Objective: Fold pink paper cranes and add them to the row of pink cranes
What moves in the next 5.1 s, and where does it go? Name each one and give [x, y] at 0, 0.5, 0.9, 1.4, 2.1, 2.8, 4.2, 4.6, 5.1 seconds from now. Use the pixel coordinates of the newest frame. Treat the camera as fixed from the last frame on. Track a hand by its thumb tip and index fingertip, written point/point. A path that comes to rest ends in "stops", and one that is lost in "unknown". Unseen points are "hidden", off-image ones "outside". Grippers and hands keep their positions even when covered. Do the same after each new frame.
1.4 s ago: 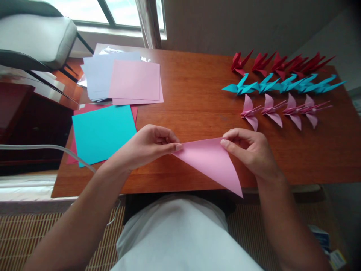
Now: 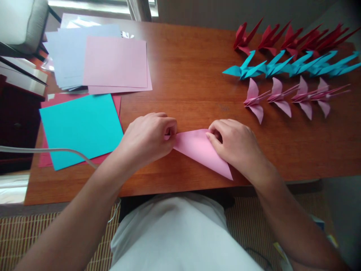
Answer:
left hand: [171, 137]/[171, 140] [171, 136]/[171, 139] [171, 137]/[171, 139] [172, 136]/[171, 139] [170, 132]/[165, 136] [176, 144]/[177, 136] [175, 173]/[175, 147] [184, 175]/[184, 149] [204, 184]/[204, 155]
right hand: [210, 134]/[212, 138] [208, 132]/[205, 136] [193, 132]/[205, 135] [190, 134]/[204, 132] [191, 133]/[203, 130] [192, 132]/[204, 131] [193, 133]/[205, 134] [192, 133]/[204, 133] [192, 129]/[204, 132]

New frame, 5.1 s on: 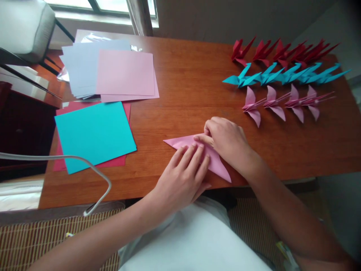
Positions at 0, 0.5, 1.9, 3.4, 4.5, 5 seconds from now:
left hand: [210, 184]/[208, 156] [203, 186]/[201, 156] [185, 207]/[207, 168] [188, 204]/[207, 167] [198, 186]/[194, 153] [195, 178]/[195, 150]
right hand: [196, 133]/[207, 135] [196, 136]/[206, 135] [197, 136]/[207, 135] [215, 195]/[207, 175] [215, 175]/[218, 153] [212, 171]/[213, 149]

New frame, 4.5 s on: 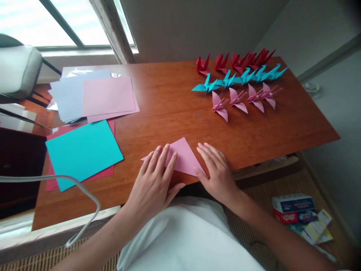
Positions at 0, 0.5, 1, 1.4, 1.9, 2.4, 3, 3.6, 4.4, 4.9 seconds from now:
pink origami paper sheet: [178, 157] [180, 155] [181, 158] [184, 155] [179, 160] [183, 162] [182, 151] [175, 161] [173, 167] [170, 161]
left hand: [183, 183]/[176, 154] [181, 176]/[175, 150] [181, 173]/[175, 145] [175, 163]/[176, 144] [150, 170]/[163, 169] [165, 177]/[173, 168] [177, 179]/[182, 156] [194, 191]/[188, 164] [181, 182]/[188, 167] [177, 177]/[186, 171]
right hand: [197, 170]/[195, 150] [194, 166]/[189, 147] [194, 171]/[185, 158] [200, 178]/[195, 146] [194, 197]/[185, 163] [200, 179]/[186, 168] [191, 152]/[187, 138] [192, 151]/[187, 145] [191, 157]/[189, 153] [185, 162]/[184, 154]

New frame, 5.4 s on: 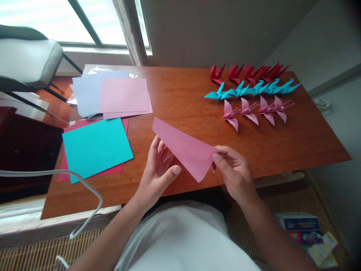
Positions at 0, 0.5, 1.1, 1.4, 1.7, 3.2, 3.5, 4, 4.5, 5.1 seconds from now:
pink origami paper sheet: [189, 151] [185, 152] [183, 154] [185, 159] [186, 162] [189, 164] [192, 163] [191, 169] [192, 165] [192, 165]
left hand: [180, 164]/[167, 132] [194, 165]/[185, 147] [195, 158]/[185, 149] [196, 163]/[191, 150] [197, 164]/[192, 152] [200, 164]/[193, 153] [190, 160]/[186, 149] [192, 159]/[189, 158] [192, 154]/[190, 155] [194, 155]/[191, 155]
right hand: [213, 155]/[210, 157] [202, 154]/[200, 156] [200, 148]/[201, 152] [203, 149]/[203, 148] [204, 149]/[204, 152] [205, 151]/[205, 151] [209, 149]/[208, 150] [193, 153]/[193, 155] [196, 150]/[196, 152] [198, 148]/[197, 152]

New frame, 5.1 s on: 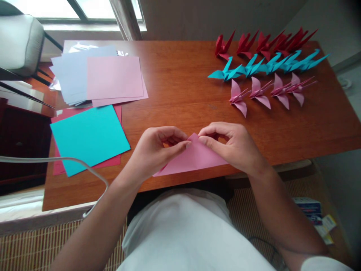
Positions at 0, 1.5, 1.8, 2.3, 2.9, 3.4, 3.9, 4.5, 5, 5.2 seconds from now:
pink origami paper sheet: [193, 157] [188, 139] [187, 138] [186, 138] [186, 138] [188, 138] [188, 137] [183, 141] stops
left hand: [195, 146]/[191, 145] [179, 124]/[181, 119] [180, 124]/[184, 123] [180, 131]/[186, 129] [187, 147]/[189, 132] [185, 147]/[187, 131] [188, 146]/[189, 132] [144, 159]/[157, 138] [194, 170]/[190, 147] [201, 178]/[193, 146]
right hand: [199, 138]/[198, 142] [187, 123]/[188, 125] [188, 121]/[187, 122] [189, 127]/[188, 126] [188, 140]/[186, 126] [229, 145]/[224, 128] [195, 144]/[189, 134] stops

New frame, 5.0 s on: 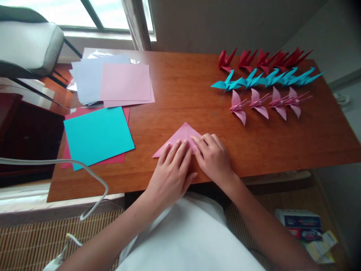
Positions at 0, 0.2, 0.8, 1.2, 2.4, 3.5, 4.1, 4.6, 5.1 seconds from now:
pink origami paper sheet: [186, 143] [185, 143] [185, 141] [186, 141] [189, 140] [193, 141] [192, 141] [190, 138] [185, 143]
left hand: [194, 172]/[191, 150] [200, 180]/[193, 149] [201, 183]/[193, 149] [202, 182]/[194, 149] [188, 171]/[192, 157] [183, 154]/[187, 135] [183, 155]/[185, 134] [180, 155]/[180, 135] [159, 147]/[146, 119]
right hand: [196, 147]/[191, 137] [196, 147]/[191, 137] [203, 144]/[199, 133] [202, 145]/[196, 134] [206, 144]/[201, 136] [195, 147]/[185, 133] [206, 140]/[205, 121] [205, 138]/[215, 116] [213, 149]/[207, 155]

